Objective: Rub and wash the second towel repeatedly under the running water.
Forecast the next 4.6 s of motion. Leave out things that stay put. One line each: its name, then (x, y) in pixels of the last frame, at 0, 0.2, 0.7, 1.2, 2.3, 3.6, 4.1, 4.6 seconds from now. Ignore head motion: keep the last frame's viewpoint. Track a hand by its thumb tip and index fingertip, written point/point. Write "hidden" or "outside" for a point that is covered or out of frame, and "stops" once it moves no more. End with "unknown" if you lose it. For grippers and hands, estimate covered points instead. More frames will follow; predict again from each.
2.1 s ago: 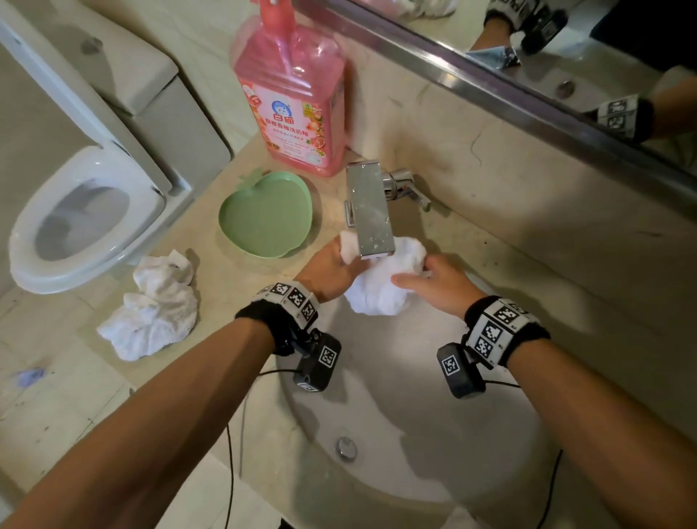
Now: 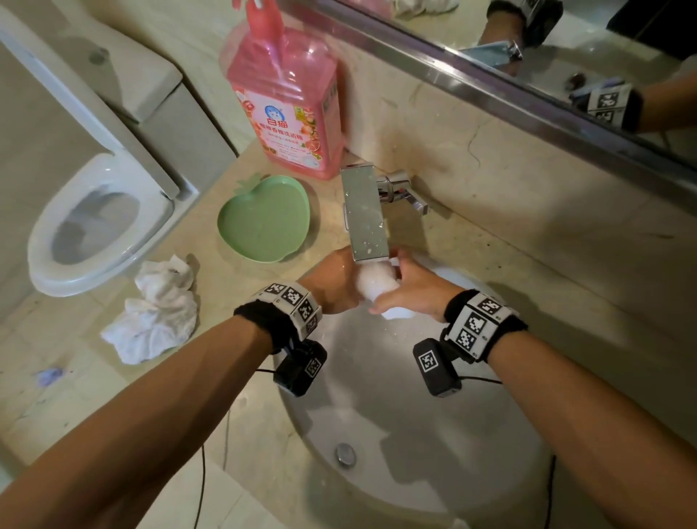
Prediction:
small wet white towel: (380, 284) (364, 287) (383, 278) (381, 275) (368, 288) (356, 280) (385, 299) (363, 281)
left hand: (362, 290)/(360, 267) (356, 303)/(356, 261) (376, 274)/(367, 272) (371, 282)/(367, 252) (364, 287)/(360, 261) (352, 280)/(359, 285) (367, 282)/(362, 269) (361, 267)/(353, 264)
right hand: (370, 310)/(376, 263) (358, 314)/(367, 280) (381, 284)/(386, 283) (375, 290)/(376, 266) (385, 272)/(374, 265) (333, 312)/(344, 262) (410, 277)/(381, 270) (340, 299)/(348, 276)

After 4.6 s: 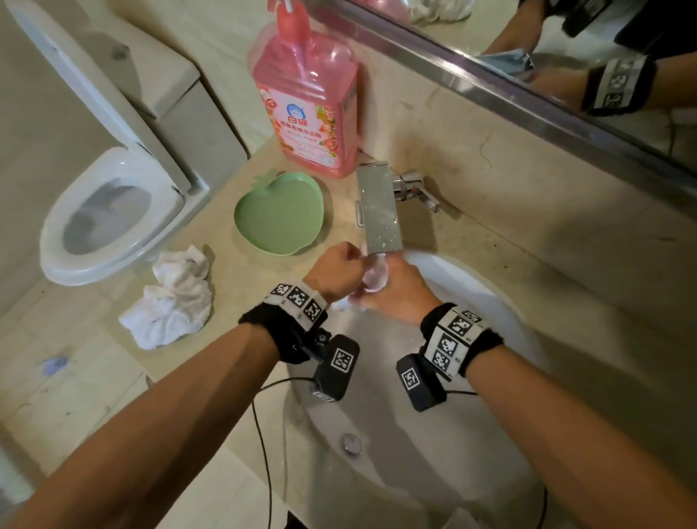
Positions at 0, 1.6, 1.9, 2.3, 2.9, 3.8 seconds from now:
small wet white towel: (374, 276) (387, 275) (369, 287) (371, 276) (395, 280) (356, 287)
left hand: (372, 262)/(364, 260) (383, 283)/(383, 265) (377, 284)/(361, 270) (370, 297)/(360, 274) (390, 286)/(393, 262) (341, 268)/(333, 256)
right hand: (351, 292)/(359, 270) (379, 290)/(389, 279) (374, 286)/(354, 278) (375, 282)/(375, 264) (401, 287)/(400, 264) (385, 280)/(382, 257)

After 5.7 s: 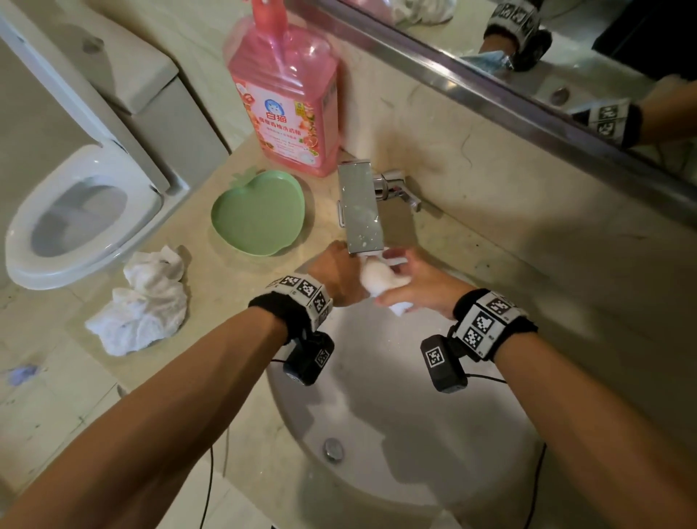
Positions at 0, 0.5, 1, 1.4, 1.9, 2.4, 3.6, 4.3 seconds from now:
small wet white towel: (381, 280) (379, 273) (375, 272) (347, 283) (364, 272) (363, 279) (341, 288) (363, 281)
right hand: (375, 302)/(381, 261) (365, 290)/(381, 270) (369, 285)/(386, 277) (354, 287)/(339, 265) (364, 294)/(375, 257) (373, 283)/(381, 270) (388, 277)/(369, 278) (392, 277)/(376, 260)

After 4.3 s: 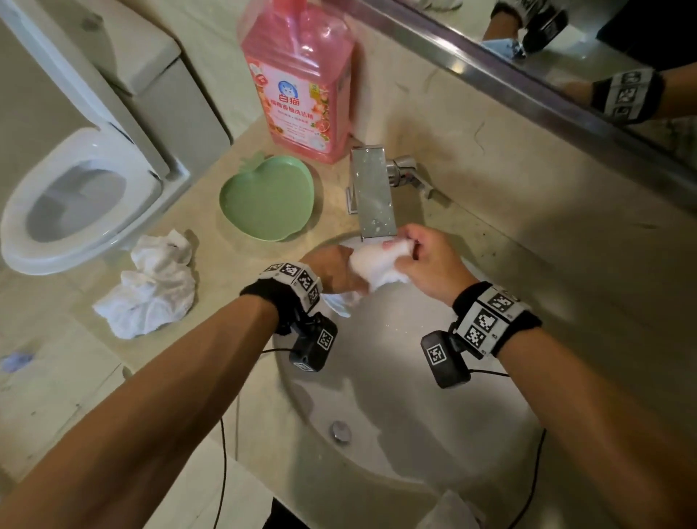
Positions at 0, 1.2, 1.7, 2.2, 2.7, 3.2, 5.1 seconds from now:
small wet white towel: (374, 267) (386, 260) (354, 278) (363, 272) (380, 272) (366, 264) (382, 269)
right hand: (402, 264)/(388, 247) (377, 276)/(383, 261) (356, 264)/(353, 259) (371, 258)/(360, 241) (397, 259)/(403, 264) (383, 245)/(390, 248) (370, 283)/(382, 269)

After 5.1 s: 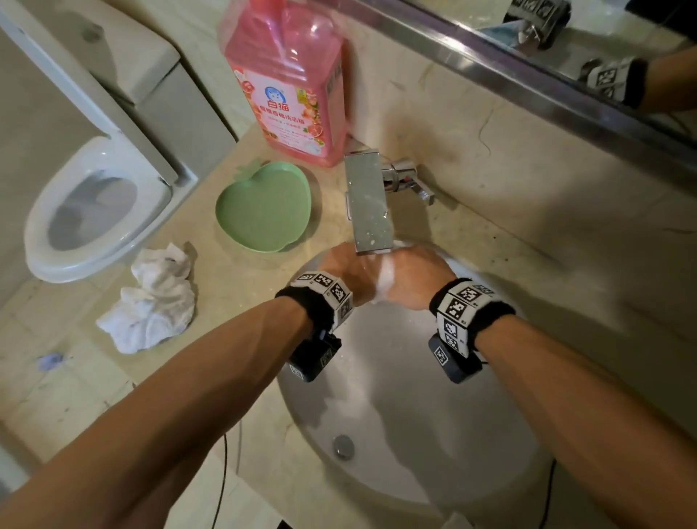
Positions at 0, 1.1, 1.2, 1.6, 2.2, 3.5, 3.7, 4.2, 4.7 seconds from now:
small wet white towel: (384, 277) (347, 288) (353, 290) (388, 285) (384, 290) (382, 285) (387, 289) (340, 281) (378, 295)
left hand: (371, 276)/(367, 268) (342, 275)/(332, 258) (347, 275)/(339, 265) (370, 249)/(369, 247) (368, 252)/(346, 258) (352, 255)/(364, 256) (378, 259)/(377, 265) (325, 259)/(325, 274) (363, 282)/(359, 237)
right hand: (371, 293)/(384, 278) (361, 288)/(350, 262) (367, 288)/(363, 272) (401, 267)/(418, 273) (387, 270)/(385, 266) (417, 258)/(416, 273) (410, 255)/(420, 256) (366, 255)/(363, 274) (393, 277)/(362, 262)

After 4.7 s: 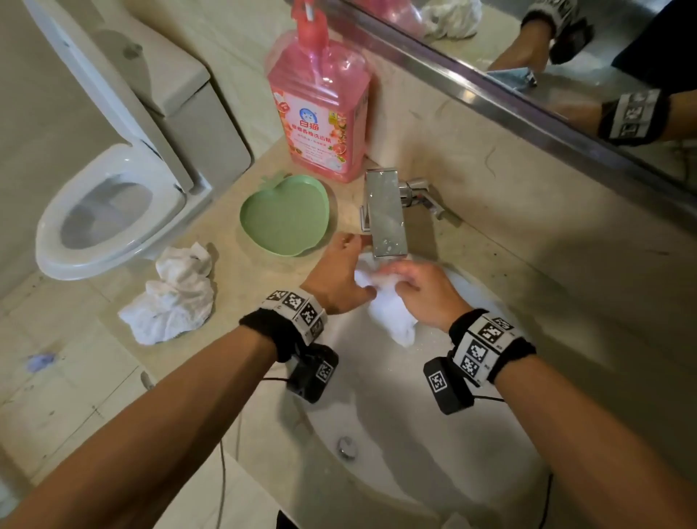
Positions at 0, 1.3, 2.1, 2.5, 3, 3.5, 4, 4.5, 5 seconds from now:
small wet white towel: (389, 300) (400, 286) (395, 281) (390, 276) (366, 286) (365, 282) (372, 284) (382, 284) (371, 286)
left hand: (376, 287)/(373, 246) (373, 285)/(377, 265) (395, 279)/(387, 271) (383, 269)/(374, 250) (370, 264)/(364, 256) (369, 286)/(366, 258) (371, 274)/(369, 268) (358, 265)/(359, 256) (337, 291)/(359, 261)
right hand: (403, 284)/(375, 269) (399, 304)/(405, 279) (389, 297)/(396, 289) (375, 291)/(389, 272) (364, 280)/(378, 263) (381, 274)/(387, 264) (392, 270)/(383, 269) (420, 278)/(412, 272) (410, 284)/(401, 256)

